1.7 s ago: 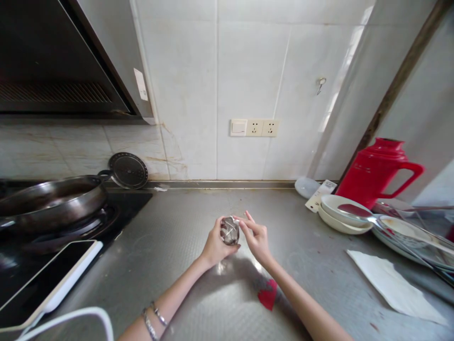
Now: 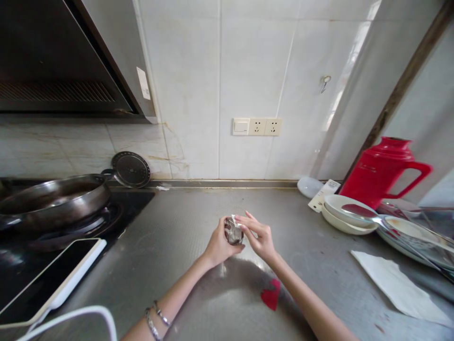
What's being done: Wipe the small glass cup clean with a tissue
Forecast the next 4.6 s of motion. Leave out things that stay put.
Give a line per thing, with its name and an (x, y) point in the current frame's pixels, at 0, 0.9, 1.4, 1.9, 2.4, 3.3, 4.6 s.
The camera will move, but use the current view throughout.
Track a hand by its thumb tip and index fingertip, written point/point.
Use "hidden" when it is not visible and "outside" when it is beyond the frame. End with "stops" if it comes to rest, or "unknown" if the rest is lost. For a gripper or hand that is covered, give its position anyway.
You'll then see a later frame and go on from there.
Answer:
right hand: (242, 228)/(233, 224) (243, 219)/(235, 217) (231, 234)/(231, 213) (233, 226)/(229, 218) (236, 229)/(228, 221) (236, 237)/(226, 232) (243, 229)/(234, 222)

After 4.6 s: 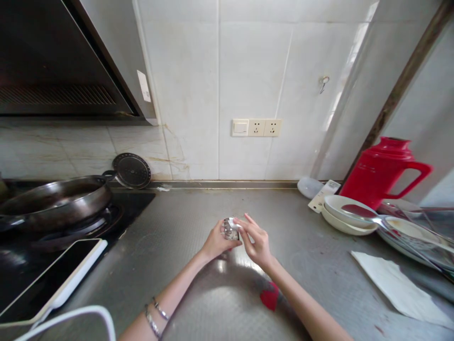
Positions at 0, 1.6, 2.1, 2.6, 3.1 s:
small folded white tissue: (233, 224) (228, 234) (233, 220) (219, 222) (232, 220)
left hand: (242, 243)/(234, 222) (218, 215)/(230, 222) (222, 216)/(235, 227) unknown
right hand: (241, 229)/(233, 223) (234, 247)/(222, 240) (239, 227)/(229, 218) (222, 234)/(211, 225) (240, 230)/(230, 223)

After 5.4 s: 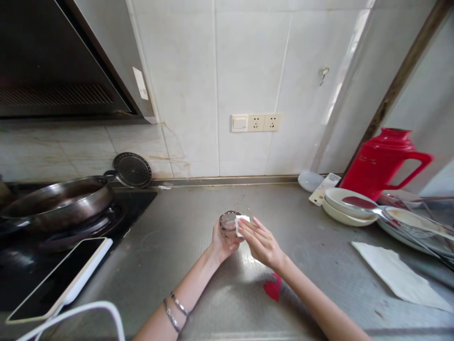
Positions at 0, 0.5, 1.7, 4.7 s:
small glass cup: (230, 226) (236, 228) (234, 223) (221, 222)
small folded white tissue: (242, 225) (246, 215) (230, 231) (225, 216)
left hand: (229, 217)/(240, 221) (228, 214)/(247, 225) (225, 212)/(236, 223) (218, 215)/(225, 218)
right hand: (249, 236)/(238, 229) (248, 220)/(240, 215) (240, 245)/(227, 240) (220, 237)/(213, 220)

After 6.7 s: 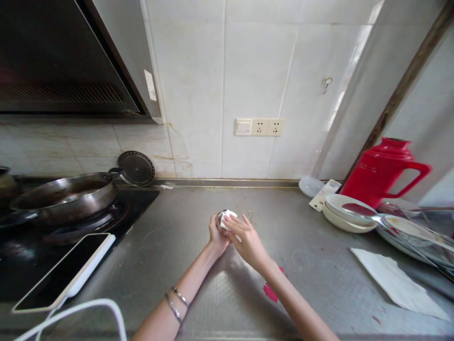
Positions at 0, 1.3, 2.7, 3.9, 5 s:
small glass cup: (223, 222) (234, 222) (233, 219) (231, 217) (228, 216)
small folded white tissue: (228, 220) (240, 215) hidden hidden (239, 216)
left hand: (220, 214)/(229, 220) (239, 236)/(235, 207) (242, 229)/(226, 208) (242, 228)/(225, 210) (238, 225)/(223, 208)
right hand: (229, 232)/(219, 221) (245, 208)/(241, 213) (242, 211)/(233, 214) (242, 207)/(230, 212) (239, 209)/(229, 212)

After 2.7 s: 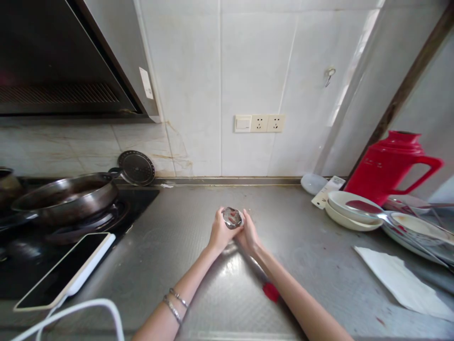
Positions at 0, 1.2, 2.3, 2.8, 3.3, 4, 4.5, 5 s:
left hand: (241, 228)/(224, 207) (241, 227)/(223, 208) (237, 224)/(222, 207) (242, 232)/(234, 210) (235, 223)/(221, 206) (240, 223)/(231, 205) (236, 221)/(223, 207) (239, 225)/(230, 206)
right hand: (241, 210)/(231, 213) (240, 206)/(229, 211) (238, 208)/(227, 211) (248, 204)/(239, 211) (236, 209)/(225, 210) (248, 201)/(237, 210) (239, 206)/(229, 207) (249, 202)/(238, 207)

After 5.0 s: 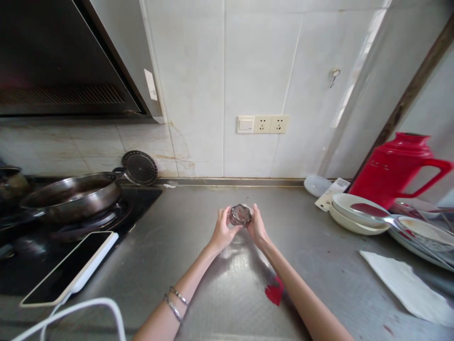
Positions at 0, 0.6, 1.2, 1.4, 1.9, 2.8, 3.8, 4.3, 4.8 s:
small glass cup: (240, 215) (230, 216) (240, 220) (238, 222) (226, 214) (231, 217) (227, 225) (229, 228) (231, 232)
small folded white tissue: hidden (240, 215) (247, 210) (244, 211) (236, 212) (249, 211) (231, 216) (222, 228) (224, 219)
left hand: (242, 226)/(233, 207) (239, 224)/(223, 206) (245, 235)/(235, 209) (246, 237)/(235, 212) (236, 222)/(221, 206) (223, 208)/(233, 211) (221, 214)/(234, 217) unknown
right hand: (252, 203)/(240, 208) (239, 211)/(230, 209) (253, 204)/(240, 209) (249, 206)/(236, 210) (236, 215)/(230, 214) (252, 210)/(250, 208) (243, 227)/(229, 218) (235, 247)/(217, 231) (234, 230)/(221, 221)

